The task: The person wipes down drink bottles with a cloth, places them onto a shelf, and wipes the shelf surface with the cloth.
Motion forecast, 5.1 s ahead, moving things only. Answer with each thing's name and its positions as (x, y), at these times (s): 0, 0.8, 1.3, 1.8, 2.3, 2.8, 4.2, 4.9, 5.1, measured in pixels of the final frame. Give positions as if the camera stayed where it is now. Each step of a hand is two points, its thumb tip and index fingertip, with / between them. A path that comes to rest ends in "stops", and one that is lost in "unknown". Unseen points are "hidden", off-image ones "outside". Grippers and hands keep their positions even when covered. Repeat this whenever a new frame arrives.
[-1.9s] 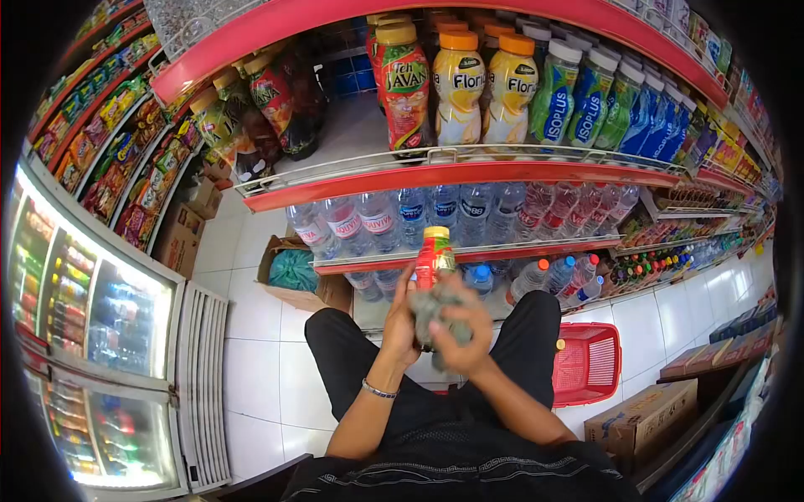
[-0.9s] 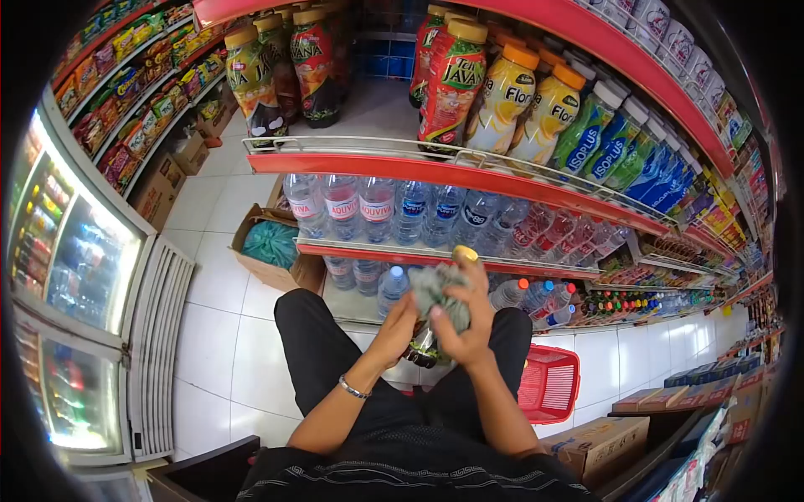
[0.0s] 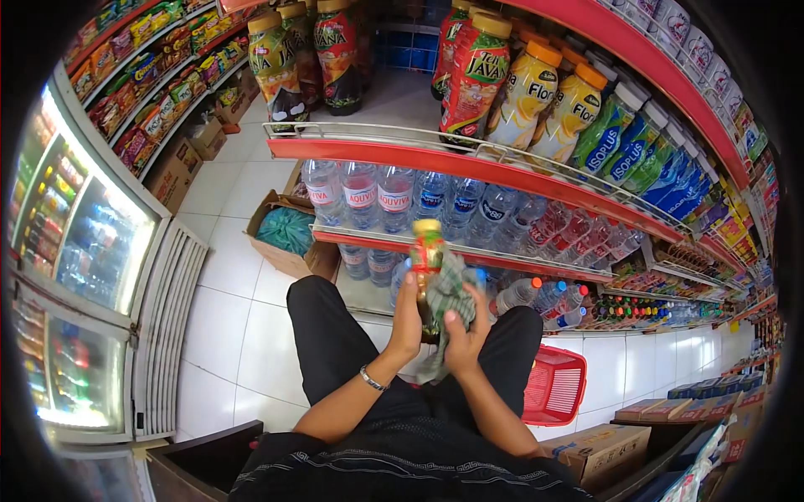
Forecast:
grey-green cloth: (450, 305) (432, 339) (440, 321) (440, 321) (438, 320) (438, 320) (460, 280) (440, 295) (424, 319)
red Teh Javana tea bottle: (430, 281) (442, 267) (315, 39) (324, 54) (322, 57) (317, 66) stops
red Teh Javana tea bottle: (475, 85) (475, 85) (475, 85) (475, 85) (475, 85) (475, 85) (446, 312) (437, 303) (441, 299)
left hand: (404, 273)/(430, 270) (459, 289)/(424, 246) (335, 63)/(286, 23) (344, 71)/(298, 29) (344, 75)/(300, 37) (442, 102)/(411, 65) (431, 287)/(453, 292) (422, 287)/(435, 291) (416, 289)/(439, 293)
right hand: (447, 309)/(460, 285) (451, 294)/(441, 291) (442, 294)/(439, 295) (440, 295)/(437, 298) (440, 296)/(437, 296) (434, 297)/(432, 296) (463, 277)/(473, 261) (435, 301)/(437, 287) (411, 342)/(418, 329)

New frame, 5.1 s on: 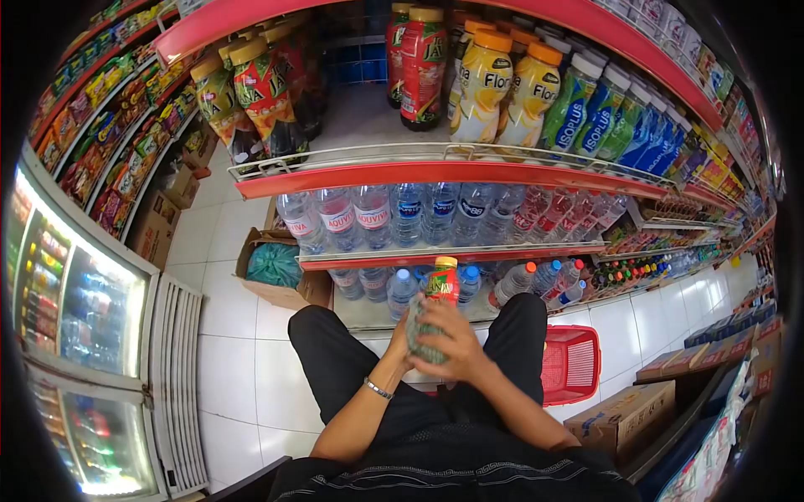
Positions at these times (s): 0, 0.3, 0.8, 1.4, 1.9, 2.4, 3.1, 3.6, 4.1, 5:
grey-green cloth: (425, 330) (449, 272) (452, 263) (446, 261) (441, 268) (430, 278) (470, 273) (443, 295) (450, 323) (448, 295)
red Teh Javana tea bottle: (438, 305) (438, 314) (433, 309) (424, 299) (421, 303) (413, 303) (433, 308) (409, 287) (455, 277) (364, 58)
left hand: (412, 300)/(435, 299) (420, 296)/(438, 301) (406, 287)/(439, 296) (413, 280)/(432, 285) (410, 278)/(428, 285) (398, 280)/(416, 282) (433, 302)/(442, 299) (425, 301)/(394, 277) (462, 300)/(436, 237) (375, 69)/(338, 26)
right hand: (416, 354)/(421, 341) (442, 277)/(452, 266) (443, 272)/(453, 258) (435, 277)/(446, 261) (428, 286)/(439, 272) (415, 296)/(428, 280) (463, 261)/(461, 261) (449, 283)/(439, 279) (455, 273)/(455, 273) (443, 276)/(444, 279)

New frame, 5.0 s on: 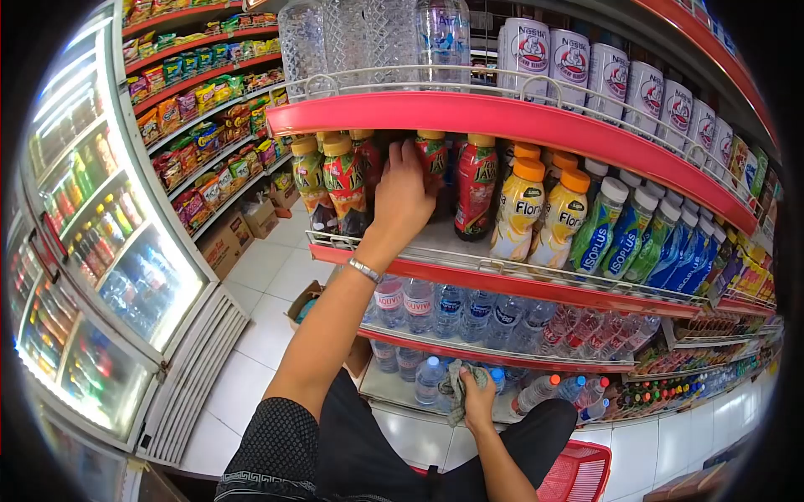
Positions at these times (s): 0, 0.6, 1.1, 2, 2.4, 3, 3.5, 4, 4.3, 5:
grey-green cloth: (464, 387) (462, 387) (460, 388) (460, 387) (457, 387) (472, 374) (451, 355) (442, 364) (419, 403) (410, 407)
red Teh Javana tea bottle: (430, 169) (421, 167) (411, 165) stops
red Teh Javana tea bottle: (475, 187) (475, 187) (475, 187) (478, 181) (434, 187) (443, 376) (440, 394) (436, 401) (424, 377) (423, 376)
left hand: (436, 181)/(411, 138) (425, 186)/(439, 138) (410, 180)/(424, 133) (482, 204)/(462, 166) (452, 216)/(417, 181) (428, 363)/(441, 359) (430, 369)/(448, 381) (426, 373)/(446, 385) (410, 357)/(431, 370) (404, 357)/(426, 365)
right hand: (463, 369)/(464, 372) (462, 370)/(464, 372) (462, 370)/(463, 372) (458, 372)/(461, 373) (455, 373)/(459, 374) (476, 385)/(492, 364) (438, 364)/(442, 347) (433, 375)/(436, 355) (406, 419)/(415, 398) (396, 425)/(406, 402)

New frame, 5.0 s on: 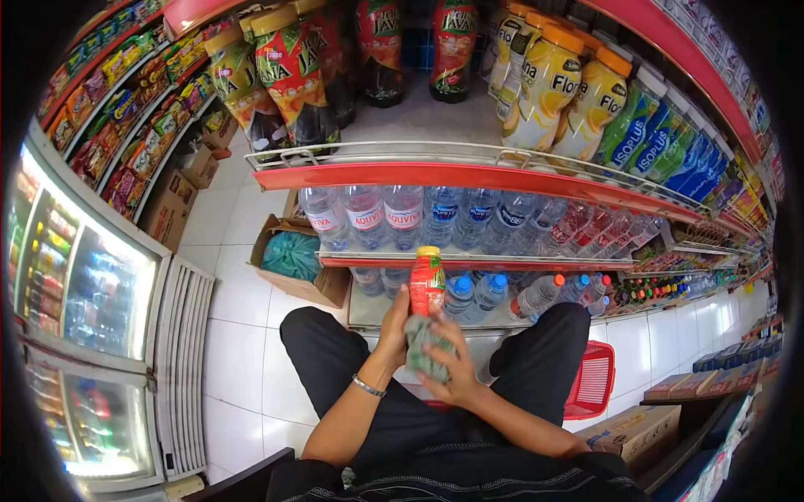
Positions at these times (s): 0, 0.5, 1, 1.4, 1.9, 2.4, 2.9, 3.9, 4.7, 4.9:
grey-green cloth: (428, 348) (454, 283) (457, 283) (452, 323) (460, 347) (495, 270) (489, 279) (477, 306) stops
red Teh Javana tea bottle: (427, 302) (439, 313) (442, 325) (426, 300) (449, 310) (441, 316) (452, 323) (399, 49) (381, 49) (377, 50)
left hand: (402, 285)/(427, 288) (419, 289)/(444, 295) (429, 291)/(446, 296) (406, 281)/(434, 286) (468, 326)/(425, 291) (445, 318)/(434, 281) (476, 333)/(453, 293) (422, 68)/(381, 10) (390, 74)/(416, 21) (386, 77)/(414, 25)
right hand: (417, 372)/(424, 344) (447, 296)/(461, 269) (457, 286)/(465, 262) (460, 333)/(455, 312) (468, 308)/(452, 306) (493, 282)/(507, 259) (483, 289)/(495, 277) (473, 306)/(481, 295) (466, 309)/(475, 297) (466, 309)/(475, 298)

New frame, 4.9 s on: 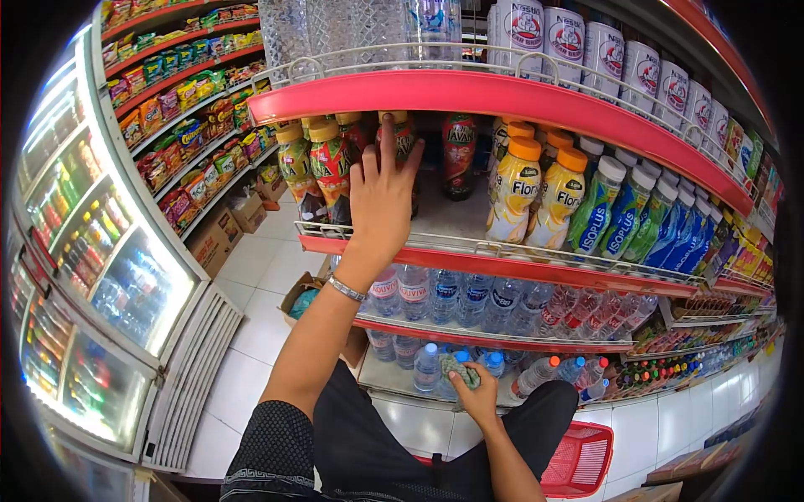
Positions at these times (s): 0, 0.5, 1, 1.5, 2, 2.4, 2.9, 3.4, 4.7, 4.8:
grey-green cloth: (460, 371) (459, 372) (461, 372) (459, 372) (446, 376) (454, 337) (424, 366) (416, 390) (427, 375) (433, 363)
red Teh Javana tea bottle: (459, 156) (459, 156) (463, 153) (457, 205) (443, 363) (448, 379) (443, 372) (434, 361) (444, 359) (448, 361)
left hand: (398, 182)/(418, 143) (409, 188)/(425, 151) (471, 151)/(438, 114) (472, 223)/(435, 171) (422, 346)/(434, 346) (436, 352)/(457, 364) (428, 347)/(444, 346) (412, 340)/(428, 334) (420, 351)/(433, 347) (427, 352)/(439, 346)
right hand: (453, 373)/(464, 366) (452, 374)/(463, 366) (455, 373)/(466, 365) (452, 374)/(462, 366) (447, 391)/(452, 372) (462, 339)/(461, 326) (436, 379)/(432, 367) (417, 397)/(412, 387) (417, 387)/(429, 368) (427, 369)/(440, 350)

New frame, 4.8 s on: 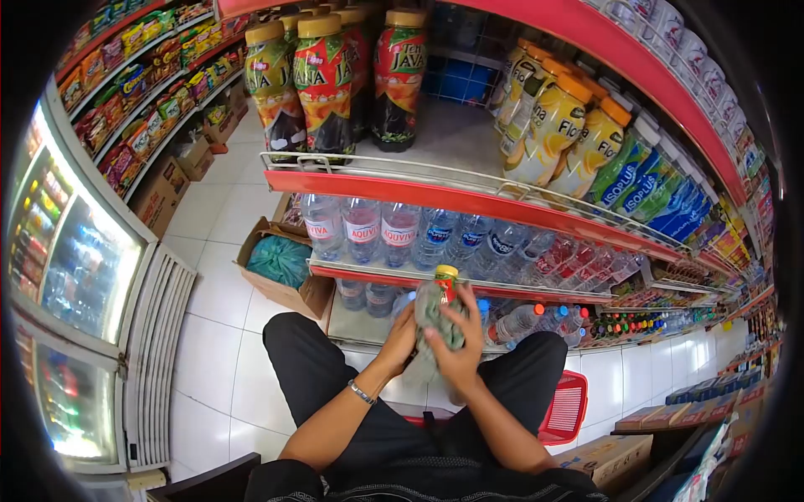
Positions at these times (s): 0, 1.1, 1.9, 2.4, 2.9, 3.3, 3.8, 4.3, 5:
grey-green cloth: (436, 321) (453, 305) (443, 330) (432, 330) (432, 332) (431, 331) (426, 332) stops
red Teh Javana tea bottle: (441, 314) (429, 305) (440, 248) (451, 57) (444, 67) (435, 78) (430, 79) (474, 64) (474, 64)
orange-capped Floridina juice bottle: (549, 134) (549, 134) (549, 134) (549, 134) (549, 134) (549, 134) (549, 134) (549, 134) (476, 153)
left hand: (421, 306)/(432, 298) (432, 319)/(412, 292) (450, 292)/(409, 236) (421, 98)/(376, 16) (415, 106)/(377, 32) (408, 118)/(377, 44) (397, 123)/(379, 36) (551, 159)/(525, 113) (510, 193)/(482, 146)
right hand: (429, 329)/(443, 306) (456, 317)/(455, 308) (449, 323)/(440, 324) (442, 323)/(434, 321) (440, 325)/(433, 326) (439, 324)/(432, 324) (431, 326)/(427, 326) (431, 326)/(428, 328) (427, 331)/(430, 328)

